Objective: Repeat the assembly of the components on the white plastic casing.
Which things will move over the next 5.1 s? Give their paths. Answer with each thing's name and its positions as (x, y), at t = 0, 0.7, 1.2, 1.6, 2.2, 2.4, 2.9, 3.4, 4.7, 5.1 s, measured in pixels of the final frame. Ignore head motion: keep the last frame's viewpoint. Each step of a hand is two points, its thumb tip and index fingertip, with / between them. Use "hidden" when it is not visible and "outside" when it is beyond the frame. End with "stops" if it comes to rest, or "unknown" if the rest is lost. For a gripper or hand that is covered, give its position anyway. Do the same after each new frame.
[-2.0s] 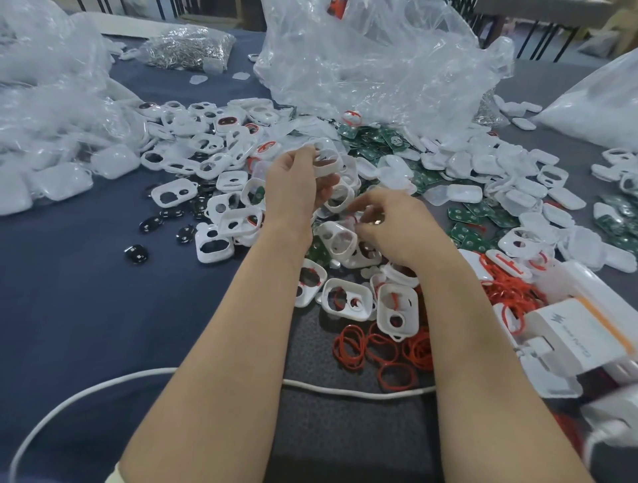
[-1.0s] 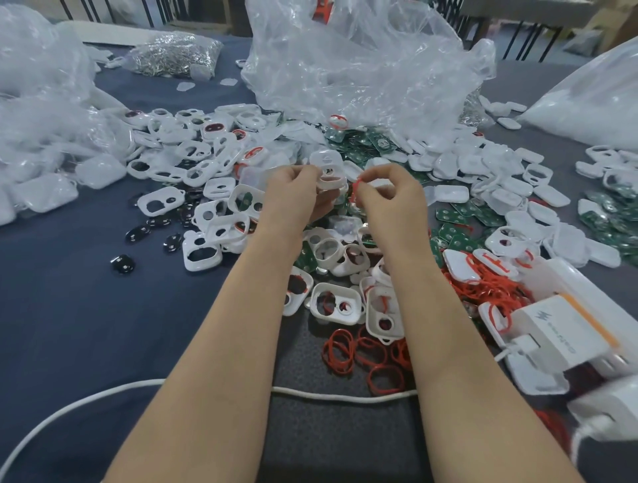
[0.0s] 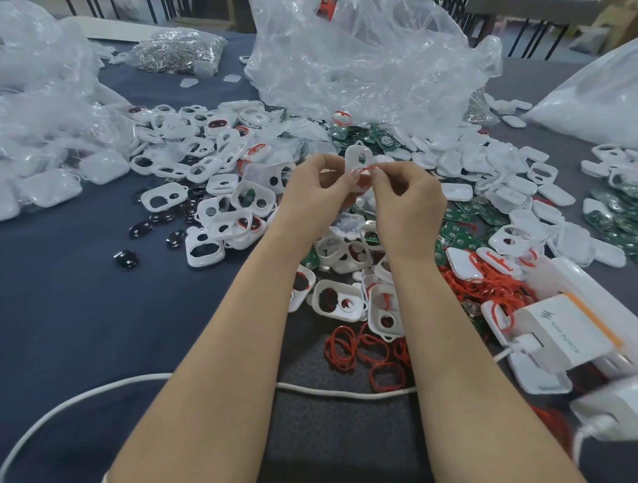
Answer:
left hand: (357, 172)/(356, 171) (348, 171)/(355, 173) (355, 173)/(358, 175) (362, 181)/(356, 179) (349, 177)/(345, 177) (341, 174)/(343, 176) (360, 176)/(352, 177) (358, 180)/(353, 177) (348, 172)/(349, 172) (334, 152)/(350, 168)
right hand: (376, 165)/(369, 166) (373, 170)/(368, 171) (376, 174)/(367, 176) (376, 173)/(369, 174) (364, 170)/(360, 174) (363, 174)/(366, 176) (371, 175)/(368, 177) (370, 175)/(366, 176) (365, 173)/(354, 178) (369, 165)/(367, 159)

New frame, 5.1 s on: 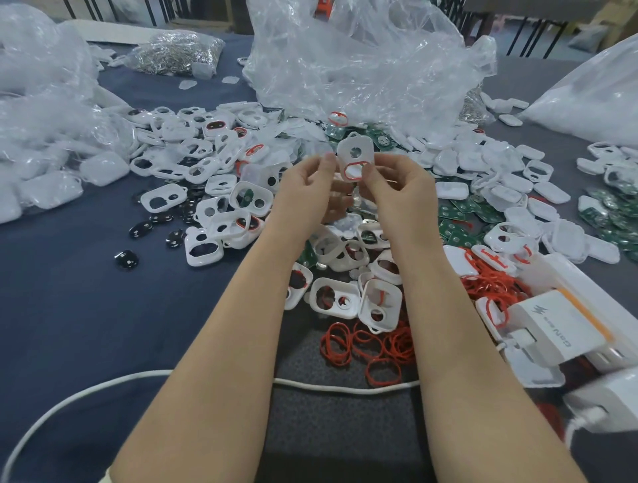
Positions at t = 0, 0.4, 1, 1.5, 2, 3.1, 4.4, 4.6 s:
white plastic casing: (356, 158) (334, 172) (279, 161) (287, 149) (262, 142) (298, 119) (345, 164) (344, 168)
red rubber ring: (356, 170) (334, 171) (283, 161) (296, 153) hidden (303, 130) hidden hidden
black oval insert: hidden hidden hidden hidden hidden (331, 144) (343, 179) (342, 183)
white plastic casing: (325, 244) (325, 244) (314, 245) (320, 239) hidden (348, 232) stops
left hand: (331, 152)/(346, 168) (318, 170)/(323, 159) (295, 165)/(285, 142) (281, 148)/(282, 149) (262, 144)/(259, 136) (286, 130)/(277, 90) (337, 163)/(335, 171) (335, 164)/(332, 168)
right hand: (365, 164)/(363, 158) (358, 170)/(347, 147) (315, 244)/(320, 215) (305, 229)/(313, 215) (334, 204)/(338, 181) (336, 149)/(334, 136) (347, 172)/(352, 169) (346, 170)/(353, 168)

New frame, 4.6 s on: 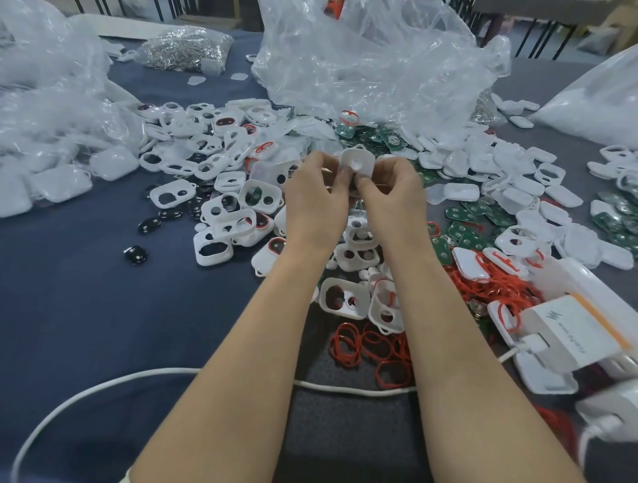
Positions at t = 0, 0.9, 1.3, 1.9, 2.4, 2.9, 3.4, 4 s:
white plastic casing: (356, 167) (348, 167) (375, 159) (366, 162) (369, 172) (368, 165) (359, 175) (346, 179)
black oval insert: (353, 182) (344, 177) (366, 164) (360, 167) (365, 160) (369, 152) (360, 164) hidden
left hand: (347, 163)/(343, 167) (338, 175)/(336, 173) (344, 168)/(361, 154) (345, 164)/(347, 158) (357, 175)/(367, 157) (361, 155)/(366, 161) (357, 156)/(362, 166) (347, 157)/(355, 181)
right hand: (358, 169)/(365, 168) (357, 172)/(372, 164) (376, 162)/(368, 160) (375, 160)/(372, 155) (382, 162)/(377, 161) (372, 151)/(368, 146) (360, 163)/(352, 162) (360, 163)/(353, 158)

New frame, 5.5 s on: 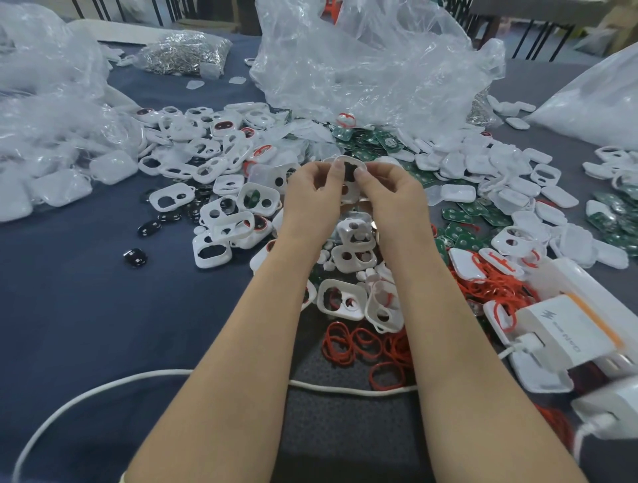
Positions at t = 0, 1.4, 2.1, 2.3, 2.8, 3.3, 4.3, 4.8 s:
white plastic casing: (348, 179) (350, 186) (299, 162) (300, 165) (314, 163) (325, 164) (331, 166) (346, 167)
black oval insert: (350, 172) (350, 181) (297, 154) (299, 158) (310, 157) (321, 158) (328, 160) (344, 162)
small white button: hidden hidden hidden hidden (343, 177) (352, 173) (364, 171) (351, 177)
left hand: (339, 158)/(346, 172) (343, 174)/(345, 175) (296, 162)/(295, 162) (298, 163)/(299, 160) (315, 168)/(308, 161) (327, 171)/(318, 161) (334, 177)/(323, 166) (347, 186)/(344, 170)
right hand: (354, 169)/(354, 167) (357, 175)/(359, 173) (325, 249)/(318, 245) (322, 232)/(320, 234) (342, 179)/(345, 172) (351, 176)/(350, 164) (364, 168)/(365, 166) (352, 172)/(352, 173)

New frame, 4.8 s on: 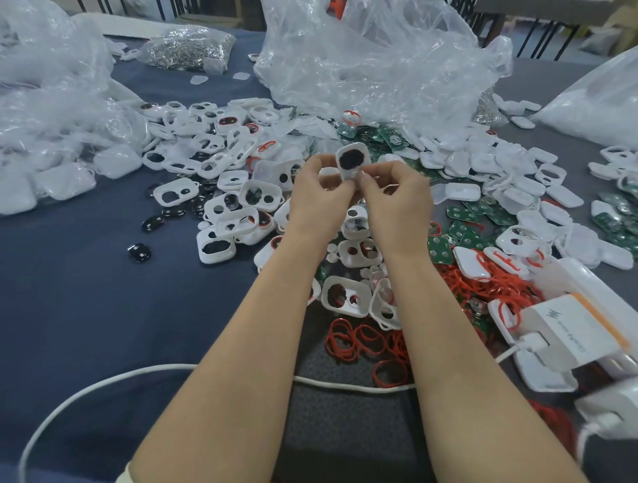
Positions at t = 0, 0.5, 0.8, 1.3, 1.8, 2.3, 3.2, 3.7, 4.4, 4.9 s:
white plastic casing: (353, 163) (356, 164) (358, 167) (359, 169) (360, 166) (361, 157) (359, 164) (361, 168) (333, 168) (335, 173)
black oval insert: (351, 158) (354, 158) (356, 161) (357, 164) (360, 159) (360, 149) (357, 156) (360, 161) (330, 162) (332, 167)
left hand: (353, 183)/(350, 166) (351, 181)/(349, 166) (348, 179)/(352, 167) (353, 183)/(354, 166) (358, 179)/(361, 160) (365, 173)/(365, 158) (355, 179)/(359, 167) (357, 180)/(366, 166) (329, 180)/(334, 170) (335, 186)/(324, 163)
right hand: (359, 169)/(359, 170) (358, 169)/(365, 167) (356, 170)/(362, 172) (360, 173)/(359, 177) (360, 170)/(357, 175) (363, 164)/(359, 163) (365, 165)/(363, 167) (364, 165)/(365, 173) (389, 197)/(381, 192) (393, 189)/(394, 184)

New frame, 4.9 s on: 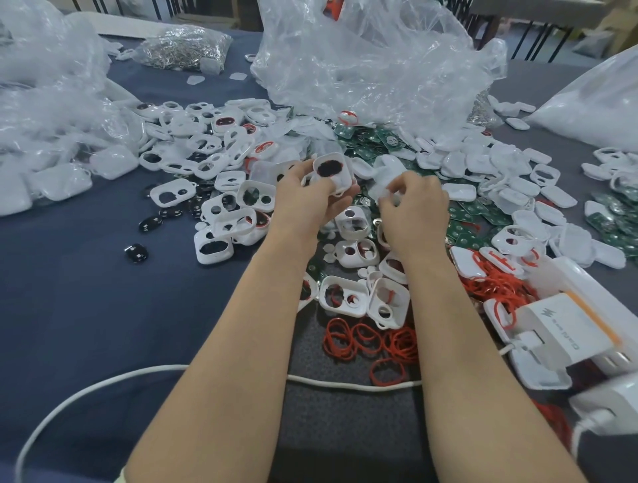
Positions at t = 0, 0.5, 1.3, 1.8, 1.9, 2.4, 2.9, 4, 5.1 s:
white plastic casing: (332, 173) (343, 173) (348, 176) (350, 175) (351, 175) (344, 175) (339, 176) (318, 177) (316, 174)
black oval insert: (329, 167) (340, 170) (345, 167) (348, 167) (350, 167) (343, 169) hidden hidden (310, 168)
translucent silicone cover: (385, 194) (355, 165) (348, 174) (350, 170) (352, 170) (344, 171) (339, 173) (317, 175) (315, 172)
left hand: (332, 187)/(321, 163) (343, 186)/(343, 161) (329, 169)/(342, 159) (352, 179)/(346, 163) (352, 179)/(345, 162) (340, 182)/(344, 162) (344, 166)/(336, 164) (324, 167)/(319, 163) (314, 172)/(318, 158)
right hand: (390, 189)/(391, 185) (356, 164)/(360, 172) (366, 167)/(364, 169) (366, 168)/(370, 174) (366, 167)/(369, 173) (356, 166)/(365, 172) (358, 166)/(356, 171) (424, 173)/(414, 163) (341, 219)/(362, 213)

